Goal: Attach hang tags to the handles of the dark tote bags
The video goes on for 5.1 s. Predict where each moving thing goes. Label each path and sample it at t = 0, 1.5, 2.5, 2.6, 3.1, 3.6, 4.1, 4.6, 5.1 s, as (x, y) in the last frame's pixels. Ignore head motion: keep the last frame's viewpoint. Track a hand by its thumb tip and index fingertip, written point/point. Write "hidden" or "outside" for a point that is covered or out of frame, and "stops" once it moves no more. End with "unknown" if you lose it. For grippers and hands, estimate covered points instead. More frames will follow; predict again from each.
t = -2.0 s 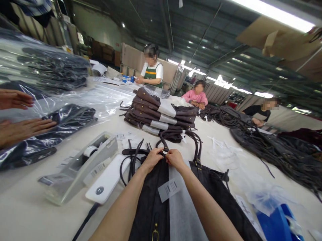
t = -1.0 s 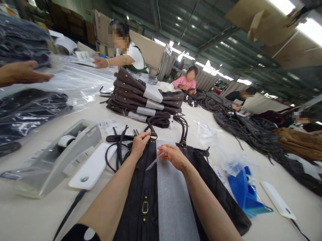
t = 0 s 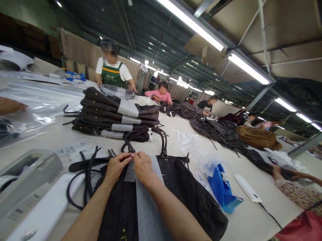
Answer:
gray hang tag: (130, 173) (134, 170) (135, 172) (134, 172) (132, 174) (129, 173) (120, 185) (117, 200) (117, 200)
dark tote bag with paper band: (153, 208) (152, 209) (150, 201) (149, 200) (149, 201) (153, 215) (153, 215) (153, 215) (154, 211)
left hand: (131, 157)/(132, 154) (131, 158)/(133, 158) (130, 159)/(132, 160) (129, 159)/(131, 160) (129, 160)/(131, 161) (131, 159)/(132, 159) (126, 154)/(126, 149) (137, 167)/(137, 160) (134, 168)/(135, 160)
right hand: (136, 159)/(134, 157) (136, 155)/(135, 155) (133, 158)/(132, 159) (133, 158)/(132, 159) (133, 159)/(131, 161) (128, 183)/(130, 167) (123, 197)/(115, 196) (162, 192)/(161, 188) (188, 202)/(190, 210)

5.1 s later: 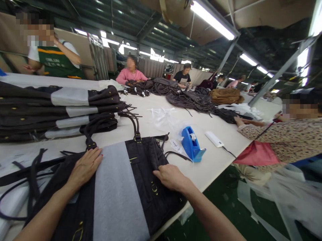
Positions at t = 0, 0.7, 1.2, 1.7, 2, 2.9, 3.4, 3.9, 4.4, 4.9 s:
white barcode hang tag: (176, 145) (172, 141) (145, 133) (106, 139) (100, 141) (106, 148) (107, 150) (104, 151) (103, 152) (106, 151)
dark tote bag with paper band: (116, 191) (94, 207) stops
left hand: (100, 159)/(101, 151) (100, 158)/(102, 150) (99, 157)/(100, 149) (92, 155)/(96, 148) (107, 159)/(109, 154) (98, 157)/(102, 158) (96, 155)/(101, 155) (97, 157)/(100, 156) (97, 157)/(99, 156) (101, 160)/(101, 157)
right hand: (155, 170)/(160, 174) (177, 145)/(174, 144) (149, 132)/(148, 132) (114, 140)/(116, 139) (110, 143)/(111, 141) (112, 150)/(116, 147) (113, 151)/(117, 148) (113, 152)/(116, 150) (112, 154)/(115, 152) (113, 153)/(117, 151)

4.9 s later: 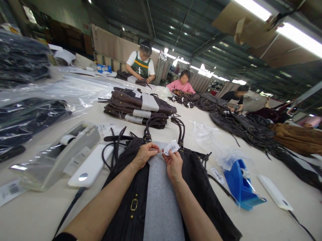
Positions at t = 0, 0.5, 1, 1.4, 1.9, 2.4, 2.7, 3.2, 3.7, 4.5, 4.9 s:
white barcode hang tag: (172, 148) (173, 147) (171, 147) (170, 148) (171, 150) (171, 152) (172, 152) (167, 154) (172, 154) stops
dark tote bag with paper band: (164, 194) (164, 194) (164, 194) (164, 194) (164, 194) (164, 194) (164, 194) (164, 194) (164, 194) (160, 191) (161, 187)
left hand: (159, 152)/(159, 149) (159, 151)/(160, 149) (160, 154)/(160, 151) (160, 153)/(160, 151) (160, 152)/(160, 152) (153, 143)/(154, 144) (150, 141)/(149, 141) (154, 144)/(153, 144) (154, 146)/(154, 146) (150, 154)/(151, 157) (146, 137)/(146, 137)
right hand: (170, 150)/(171, 150) (171, 150)/(172, 149) (170, 151)/(170, 149) (169, 151)/(170, 150) (167, 152)/(170, 149) (168, 152)/(170, 150) (169, 152)/(171, 151) (172, 150)/(177, 141) (155, 149)/(153, 146) (153, 142)/(151, 145) (150, 146)/(150, 148)

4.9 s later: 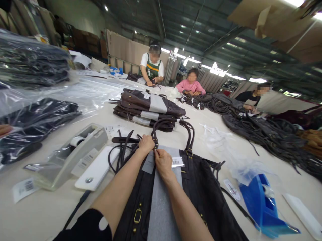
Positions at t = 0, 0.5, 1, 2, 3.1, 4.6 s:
right hand: (156, 151)/(155, 153) (153, 152)/(152, 154) (157, 144)/(158, 146) (158, 143)/(160, 145) stops

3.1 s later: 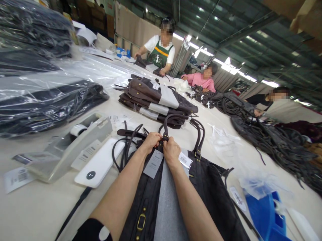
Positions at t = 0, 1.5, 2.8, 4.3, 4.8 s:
white barcode hang tag: (185, 159) (185, 161) (180, 154) stops
left hand: (159, 140)/(164, 139) (161, 141)/(164, 140) (157, 131)/(158, 129) (158, 135)/(158, 129) (157, 135)/(157, 130)
right hand: (167, 141)/(168, 142) (166, 142)/(167, 141) (161, 136)/(159, 134) stops

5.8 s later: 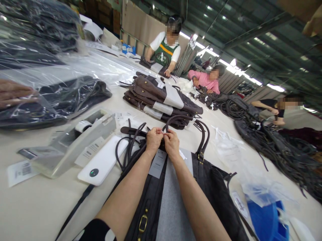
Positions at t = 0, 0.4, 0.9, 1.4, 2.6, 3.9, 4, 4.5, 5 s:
white barcode hang tag: (183, 155) (183, 155) (172, 147) (174, 149) (165, 148) (161, 149) (161, 149) (151, 144) (150, 164)
left hand: (162, 134)/(162, 130) (161, 136)/(164, 133) (164, 135)/(164, 136) (166, 138)/(164, 136) (168, 159)/(166, 155) (161, 152)/(160, 152) (161, 152)/(159, 151) (148, 148)/(146, 151) (141, 170)/(142, 176)
right hand: (166, 135)/(163, 134) (168, 136)/(165, 134) (174, 149)/(174, 145) (175, 152)/(178, 149) (165, 150)/(169, 148) (165, 150)/(161, 153) (166, 150)/(162, 153) (169, 157)/(166, 151) (167, 150)/(166, 144)

